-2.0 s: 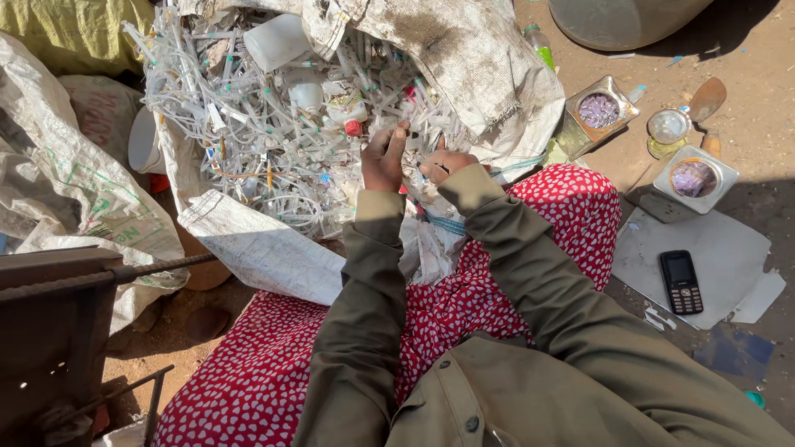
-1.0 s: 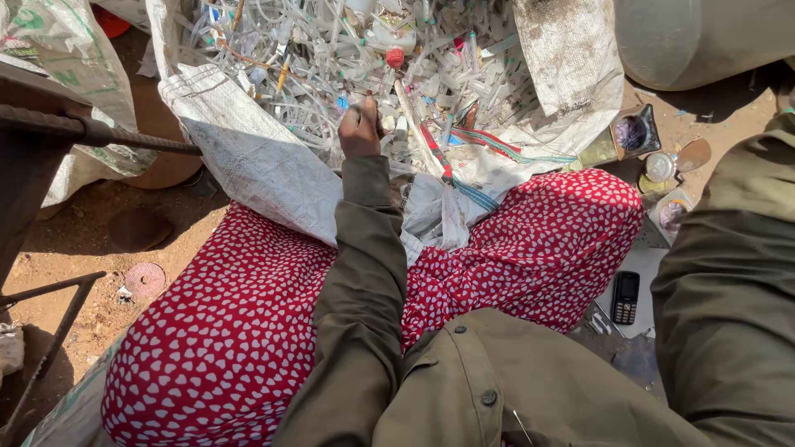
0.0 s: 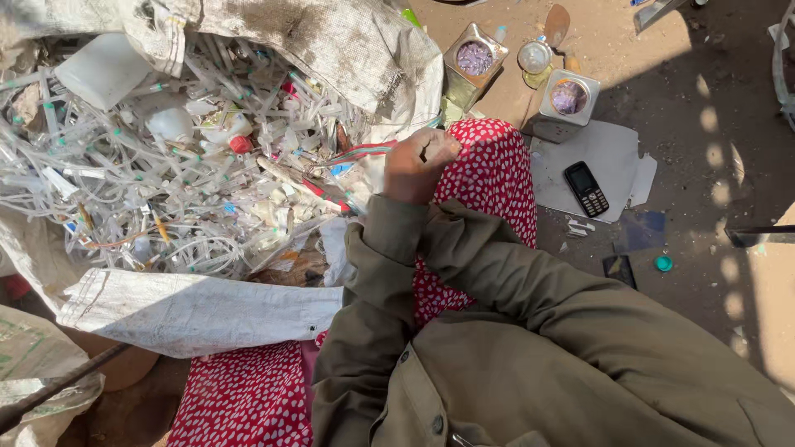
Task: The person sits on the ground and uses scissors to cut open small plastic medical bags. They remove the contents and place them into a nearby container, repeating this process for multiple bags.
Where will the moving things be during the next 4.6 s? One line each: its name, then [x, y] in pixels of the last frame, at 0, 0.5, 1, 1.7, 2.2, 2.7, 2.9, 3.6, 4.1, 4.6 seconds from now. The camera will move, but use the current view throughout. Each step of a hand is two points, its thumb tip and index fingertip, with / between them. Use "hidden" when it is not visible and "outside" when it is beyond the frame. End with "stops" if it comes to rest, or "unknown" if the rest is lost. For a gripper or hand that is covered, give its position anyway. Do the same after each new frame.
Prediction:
clear plastic syringe: hidden hidden [314, 197] [344, 53] hidden hidden hidden hidden hidden hidden
thin capped needle: hidden hidden hidden [296, 189] [295, 184] [243, 204] [254, 196] [245, 201] [245, 197] [261, 193]
left hand: [450, 147]/[445, 150] [387, 105]/[383, 94] [283, 184]/[297, 169] [278, 186]/[294, 174] [281, 184]/[297, 171] [229, 209]/[235, 197] [235, 200]/[243, 187] [222, 200]/[237, 191] [220, 201]/[239, 185] [232, 191]/[252, 176]
right hand: [356, 216]/[367, 207] [346, 203]/[344, 197] [334, 211]/[332, 220] [368, 65]/[357, 62] [303, 199]/[312, 204] [492, 122]/[492, 128] [579, 81]/[583, 89] [295, 127]/[295, 123] [296, 114]/[299, 89] [277, 134]/[278, 111]

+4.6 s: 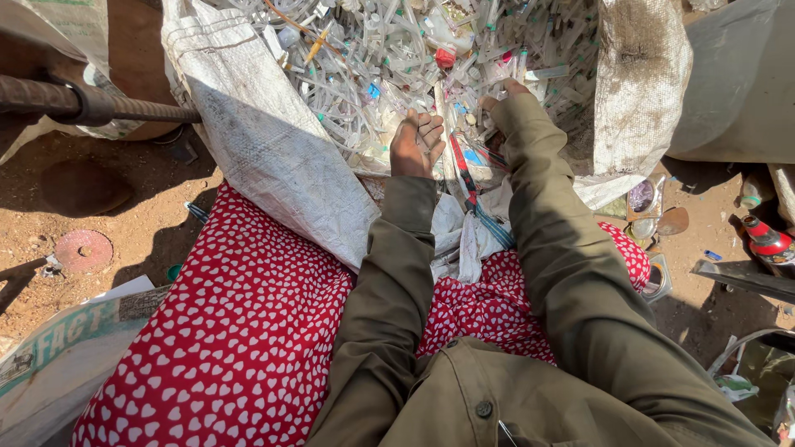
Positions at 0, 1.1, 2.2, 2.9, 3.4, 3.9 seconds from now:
clear plastic syringe: hidden [512, 102] hidden [580, 199] [589, 206] hidden
left hand: [406, 112]/[427, 114] [437, 122]/[442, 111] unknown
right hand: [475, 103]/[491, 85] [492, 114]/[496, 110] [538, 205]/[536, 195] [571, 192]/[568, 184] [573, 200]/[574, 195] unknown

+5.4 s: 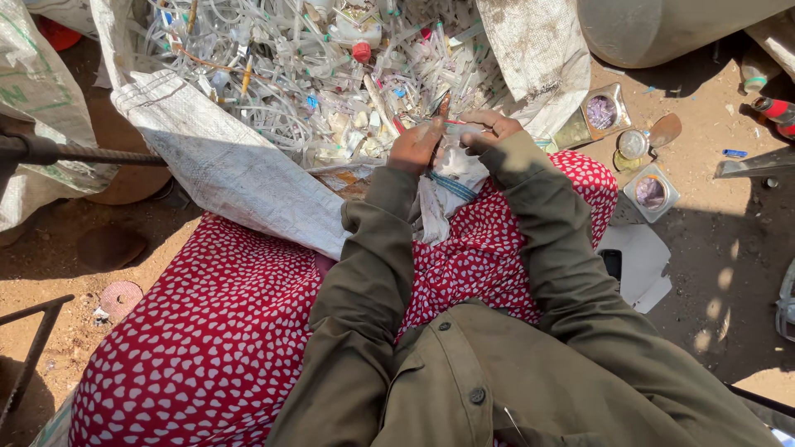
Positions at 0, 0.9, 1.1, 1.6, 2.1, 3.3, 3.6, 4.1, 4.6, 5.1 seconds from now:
clear plastic syringe: hidden hidden hidden hidden [411, 109] [441, 127] [434, 128] [432, 130] [447, 118] hidden
left hand: [433, 120]/[438, 142] [348, 93]/[363, 97] [347, 91]/[363, 94] [357, 93]/[370, 97] [419, 107]/[424, 102] [441, 137]/[439, 144] [425, 141]/[422, 140] [428, 139]/[423, 130] [436, 125]/[438, 133] [397, 115]/[402, 126]
right hand: [473, 139]/[471, 122] [432, 76]/[440, 75] [412, 89]/[427, 90] [409, 94]/[423, 90] [414, 119]/[415, 111] [473, 96]/[466, 107] [465, 114]/[463, 110] [446, 126]/[449, 118] [482, 125]/[477, 123] [674, 106]/[669, 105]

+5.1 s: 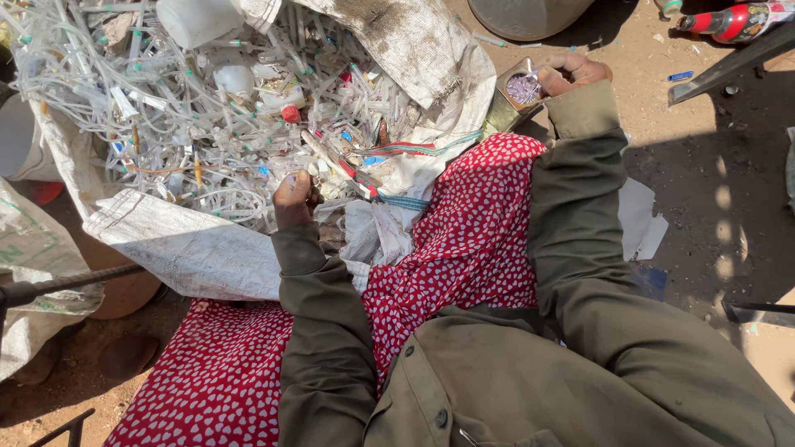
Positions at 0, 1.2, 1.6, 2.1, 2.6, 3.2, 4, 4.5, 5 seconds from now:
left hand: [302, 166]/[313, 174] [372, 173]/[378, 177] [373, 173]/[383, 181] [318, 159]/[331, 159] [262, 164]/[287, 160] [238, 165]/[264, 159] [266, 142]/[281, 139] [337, 147]/[336, 134] [335, 153]/[335, 146]
right hand: [542, 68]/[539, 67] [368, 167]/[361, 159] [380, 137]/[377, 140] [568, 103]/[572, 102] [588, 105]/[593, 105] [345, 101]/[343, 90] [332, 106]/[329, 92] [323, 137]/[323, 134] [345, 143]/[345, 142]

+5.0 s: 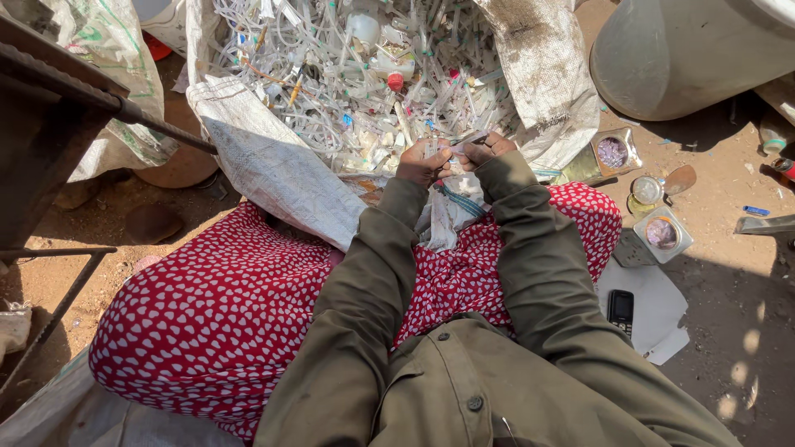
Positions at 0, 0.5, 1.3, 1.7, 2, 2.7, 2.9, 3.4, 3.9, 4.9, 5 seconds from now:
bunch of clear plastic syringes: [450, 148] [444, 151] [443, 149] [447, 148] [441, 152] [443, 157] [427, 155] [457, 165] [476, 179] [409, 151] [396, 152]
left hand: [446, 151]/[446, 145] [448, 148]/[451, 140] [445, 151]/[448, 150] [453, 151]/[452, 153] [451, 155]/[446, 151] [448, 163]/[446, 155] [442, 158]/[436, 156] [471, 169]/[469, 166] [491, 184]/[484, 193] [392, 132]/[422, 137] [377, 131]/[404, 135]
right hand: [465, 146]/[463, 146] [460, 144]/[462, 136] [454, 158]/[461, 153] [473, 139]/[468, 144] [537, 123]/[527, 125] [463, 158]/[465, 153] [584, 155]/[587, 146] [725, 222]/[730, 215] [499, 172]/[499, 164] [654, 167]/[659, 158] [563, 143]/[566, 133]

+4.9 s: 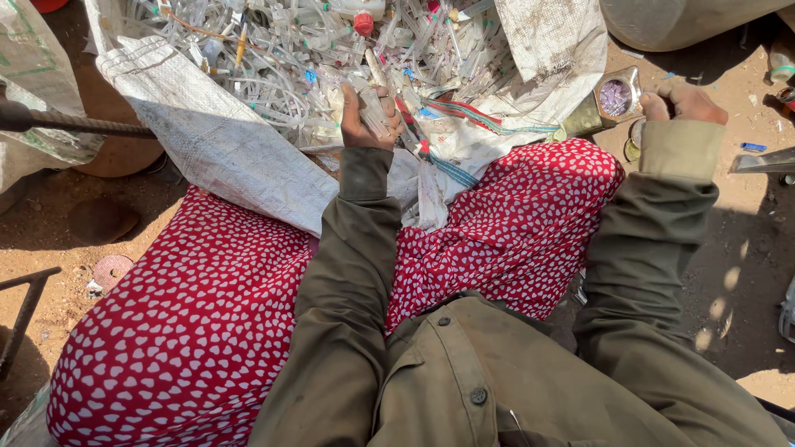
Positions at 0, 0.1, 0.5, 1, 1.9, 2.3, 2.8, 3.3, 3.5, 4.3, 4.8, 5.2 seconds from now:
bunch of clear plastic syringes: [371, 112] [357, 114] [349, 102] [354, 94] [411, 106] [421, 109] [426, 115] [437, 126] [435, 129] [420, 122] [425, 124] [437, 135]
left hand: [348, 91]/[384, 94] [331, 90]/[364, 93] [314, 83]/[349, 77] [320, 82]/[352, 72] [404, 95]/[413, 93] [421, 96]/[429, 109] [434, 118]/[437, 106] [454, 126]/[457, 132] [450, 125]/[453, 129] [432, 124]/[434, 122] [440, 126]/[442, 122] [453, 138]/[453, 141]
right hand: [644, 112]/[650, 102] [546, 92]/[548, 80] [429, 76]/[429, 77] [431, 101]/[435, 100] [425, 106]/[436, 91] [419, 113]/[426, 97] [459, 105]/[456, 95] [459, 111]/[456, 113] [502, 79]/[493, 88] [462, 105]/[460, 108] [727, 172]/[726, 172] [621, 129]/[622, 121]

